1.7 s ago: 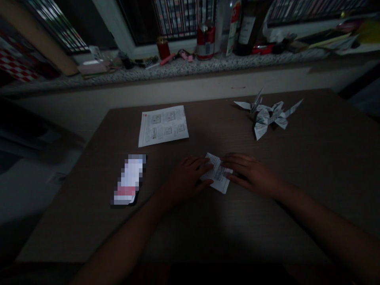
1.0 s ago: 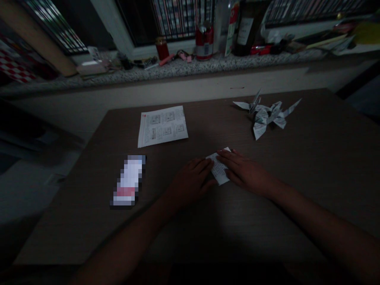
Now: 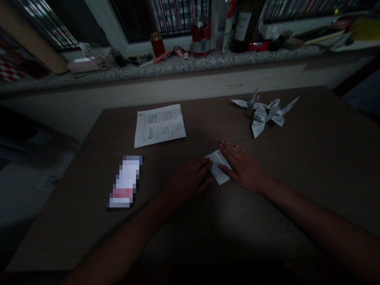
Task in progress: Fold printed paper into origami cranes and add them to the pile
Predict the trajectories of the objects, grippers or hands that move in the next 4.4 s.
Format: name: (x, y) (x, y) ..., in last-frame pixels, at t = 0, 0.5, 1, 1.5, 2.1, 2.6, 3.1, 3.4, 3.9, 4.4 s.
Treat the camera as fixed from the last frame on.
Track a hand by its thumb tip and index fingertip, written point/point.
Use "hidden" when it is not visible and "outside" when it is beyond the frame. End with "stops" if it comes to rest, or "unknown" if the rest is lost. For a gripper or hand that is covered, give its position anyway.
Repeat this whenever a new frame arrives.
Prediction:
folded printed paper square: (220, 165) (222, 156) (222, 156) (220, 157) (215, 154) (215, 153) (215, 154) (215, 154) (214, 154) (213, 156)
right hand: (220, 168)/(218, 146) (216, 178)/(211, 152) (213, 185)/(209, 157) (218, 182)/(216, 154) (225, 176)/(223, 150) (217, 192)/(212, 164) (229, 192)/(225, 166) (231, 189)/(223, 166) (225, 167)/(216, 153) (224, 167)/(214, 154)

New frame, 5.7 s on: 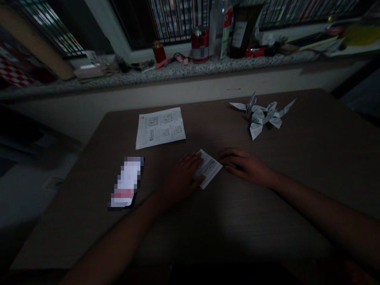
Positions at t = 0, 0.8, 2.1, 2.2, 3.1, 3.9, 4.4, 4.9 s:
left hand: (203, 178)/(204, 160) (210, 182)/(209, 161) (209, 191)/(214, 176) (210, 190)/(215, 173) (210, 192)/(216, 176) (209, 190)/(216, 176) (203, 182)/(216, 175) (202, 180)/(215, 172)
right hand: (227, 167)/(218, 164) (220, 164)/(216, 162) (215, 159)/(217, 159) (215, 160)/(217, 159) (213, 157)/(218, 158) (212, 157)/(217, 158) (225, 193)/(214, 184) (227, 195)/(215, 184)

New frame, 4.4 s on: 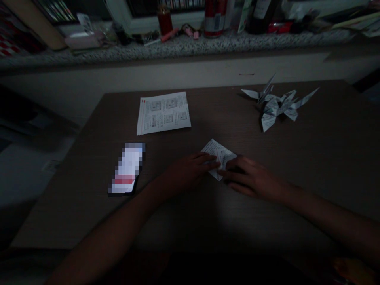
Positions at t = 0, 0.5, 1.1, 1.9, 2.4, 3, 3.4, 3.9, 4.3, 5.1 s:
left hand: (206, 172)/(221, 166) (206, 170)/(219, 163) (205, 169)/(218, 162) (206, 168)/(218, 162) (206, 168)/(218, 160) (207, 168)/(217, 160) (208, 170)/(219, 160) (208, 170)/(218, 161) (207, 179)/(219, 168) (216, 197)/(221, 177)
right hand: (229, 185)/(218, 175) (231, 186)/(219, 175) (232, 187)/(220, 176) (233, 188)/(220, 178) (234, 191)/(221, 180) (233, 192)/(219, 179) (234, 186)/(221, 175) (227, 161)/(216, 152) (222, 161)/(217, 154) (224, 163)/(216, 154)

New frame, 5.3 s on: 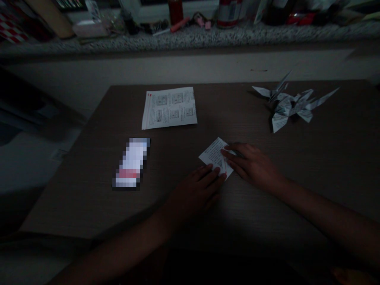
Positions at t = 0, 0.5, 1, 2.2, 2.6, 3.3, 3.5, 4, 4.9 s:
left hand: (220, 196)/(226, 178) (220, 197)/(226, 179) (219, 194)/(225, 178) (218, 195)/(225, 182) (220, 193)/(226, 175) (219, 194)/(226, 178) (219, 194)/(226, 177) (216, 194)/(227, 179) (219, 188)/(225, 169)

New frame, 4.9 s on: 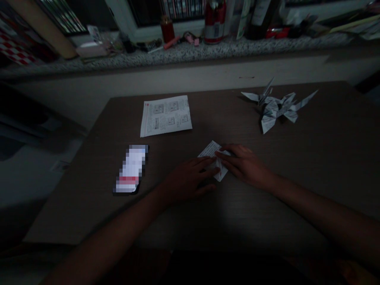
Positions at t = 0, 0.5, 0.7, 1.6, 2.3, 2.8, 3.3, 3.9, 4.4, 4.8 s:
left hand: (215, 189)/(221, 170) (215, 184)/(220, 163) (216, 182)/(220, 164) (214, 178)/(220, 164) stops
right hand: (224, 164)/(214, 155) (226, 162)/(215, 152) (230, 170)/(219, 161) (224, 159)/(226, 162) (227, 144)/(228, 147) (225, 161)/(228, 162) (223, 175)/(225, 175) (222, 181)/(224, 181) (224, 164)/(228, 166) (229, 147)/(230, 149)

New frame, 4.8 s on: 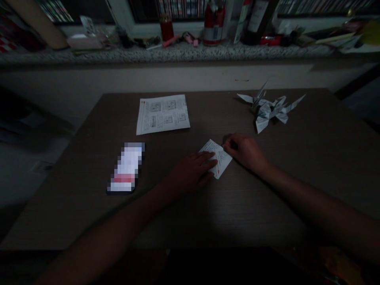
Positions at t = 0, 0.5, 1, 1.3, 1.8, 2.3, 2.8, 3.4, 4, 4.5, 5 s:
left hand: (212, 175)/(217, 163) (212, 175)/(217, 163) (211, 174)/(217, 163) (212, 174)/(217, 163) (210, 175)/(216, 162) (205, 173)/(209, 162) (198, 171)/(202, 164) (203, 161)/(201, 163) (205, 156)/(201, 157) (202, 156)/(202, 151) (206, 153)/(205, 153)
right hand: (225, 146)/(227, 148) (224, 149)/(226, 151) (225, 148)/(224, 148) (220, 172)/(212, 151) (221, 173)/(213, 151) (222, 170)/(212, 158) (223, 170)/(213, 158) (222, 175)/(212, 164) (221, 177)/(210, 168) (220, 176)/(210, 167) (220, 173)/(212, 165)

